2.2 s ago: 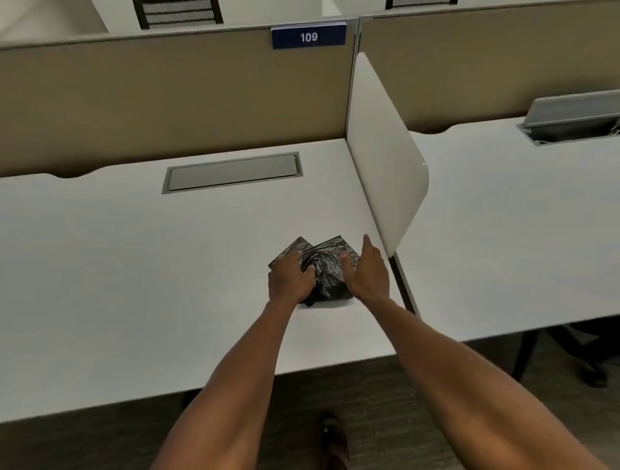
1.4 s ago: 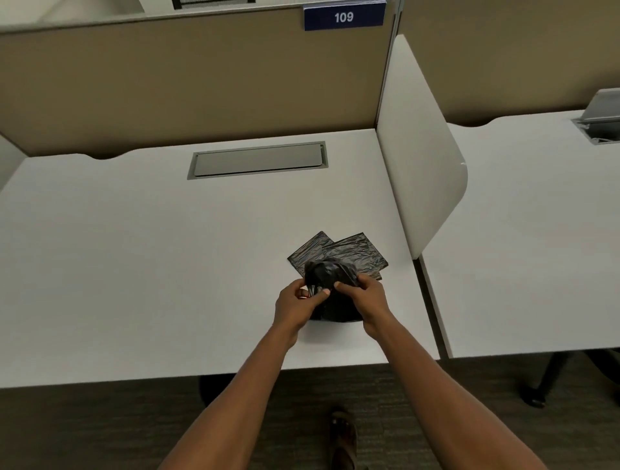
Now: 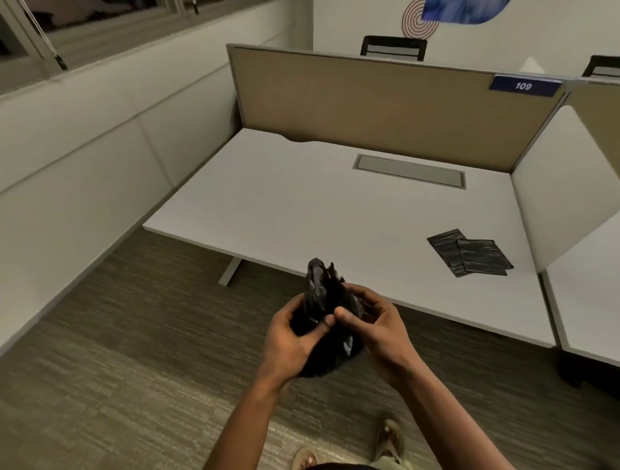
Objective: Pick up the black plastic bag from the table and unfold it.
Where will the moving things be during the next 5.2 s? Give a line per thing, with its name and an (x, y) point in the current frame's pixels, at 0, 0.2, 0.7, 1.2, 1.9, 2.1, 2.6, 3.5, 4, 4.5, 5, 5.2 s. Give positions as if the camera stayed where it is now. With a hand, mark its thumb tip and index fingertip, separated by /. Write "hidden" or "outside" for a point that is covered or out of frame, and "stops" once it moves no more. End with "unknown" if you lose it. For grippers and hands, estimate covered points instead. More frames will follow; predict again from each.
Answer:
black plastic bag: (327, 325) (325, 320) (342, 310) (340, 339) (349, 319) (352, 323) (352, 351) (343, 372) (346, 381) (354, 376) (348, 370) (347, 369)
left hand: (336, 317)/(328, 296) (283, 314)/(283, 301) (232, 351)/(238, 348) (335, 312)/(328, 292) (336, 349)/(333, 343) (349, 386)/(348, 379) (360, 353)/(354, 344) (341, 334)/(351, 332) (264, 366)/(257, 347) (290, 343)/(297, 335) (298, 321)/(286, 305) (283, 332)/(279, 320)
right hand: (337, 308)/(336, 287) (373, 290)/(370, 282) (435, 281)/(429, 271) (352, 316)/(339, 297) (379, 307)/(384, 286) (388, 310)/(396, 287) (365, 318)/(364, 288) (359, 356)/(364, 345) (376, 330)/(364, 323) (381, 334)/(375, 353) (387, 302)/(384, 327) (380, 301)/(383, 330)

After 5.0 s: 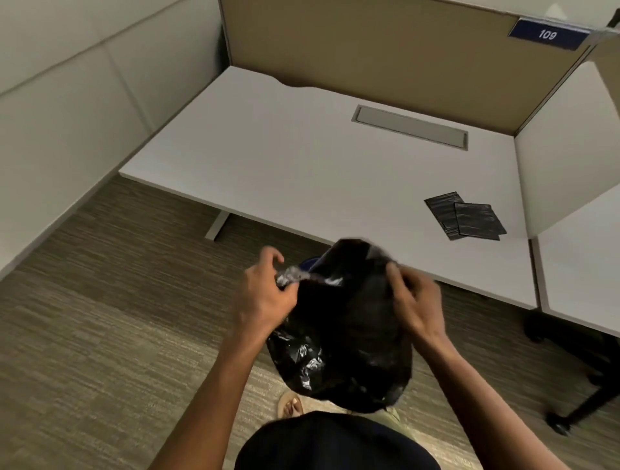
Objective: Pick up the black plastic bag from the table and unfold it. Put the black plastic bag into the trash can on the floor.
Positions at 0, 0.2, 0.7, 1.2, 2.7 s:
black plastic bag: (344, 328) (343, 326) (319, 334) (345, 315) (304, 307)
left hand: (293, 278)/(281, 261) (277, 289)/(273, 277) (247, 289)/(235, 277) (274, 264)/(279, 275) (262, 305)/(265, 300)
right hand: (389, 262)/(384, 287) (381, 261)/(382, 290) (381, 270)/(376, 259) (399, 261)/(390, 277) (331, 297)/(326, 296)

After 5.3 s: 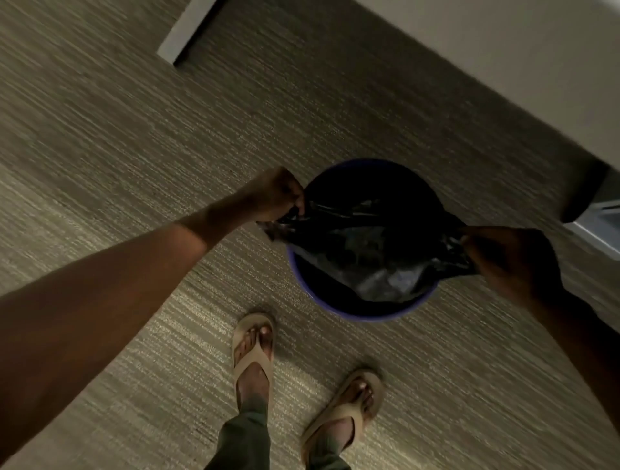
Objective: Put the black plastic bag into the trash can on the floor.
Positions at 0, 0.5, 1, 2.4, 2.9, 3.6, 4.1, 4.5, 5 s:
black plastic bag: (368, 247) (373, 219) (372, 218) (371, 238) (369, 240) (368, 234) stops
left hand: (282, 198)/(305, 212) (319, 157)/(322, 158) (298, 168)/(269, 148) (293, 297)/(307, 287) (272, 241)/(275, 229) (355, 269)/(368, 238) (360, 280)/(354, 257) (365, 291)/(358, 275) (301, 266)/(302, 256)

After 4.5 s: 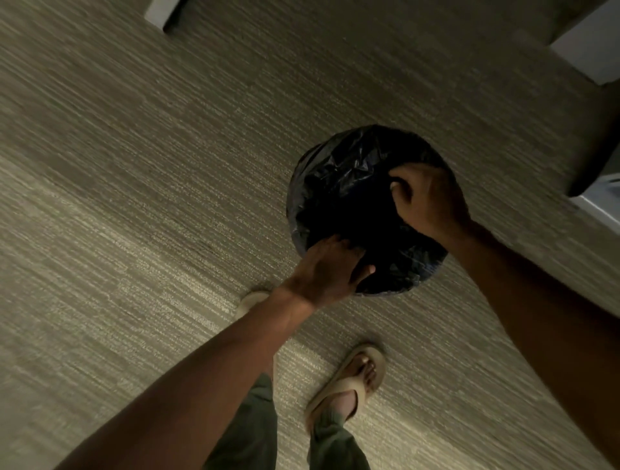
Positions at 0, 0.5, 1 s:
black plastic bag: (373, 208) (373, 206) (268, 135)
round blue trash can: (373, 210) (373, 208) (269, 137)
left hand: (371, 265)/(362, 249) (305, 240)/(305, 230) (204, 186)/(211, 181)
right hand: (398, 184)/(396, 172) (439, 255)/(426, 248) (335, 163)/(337, 165)

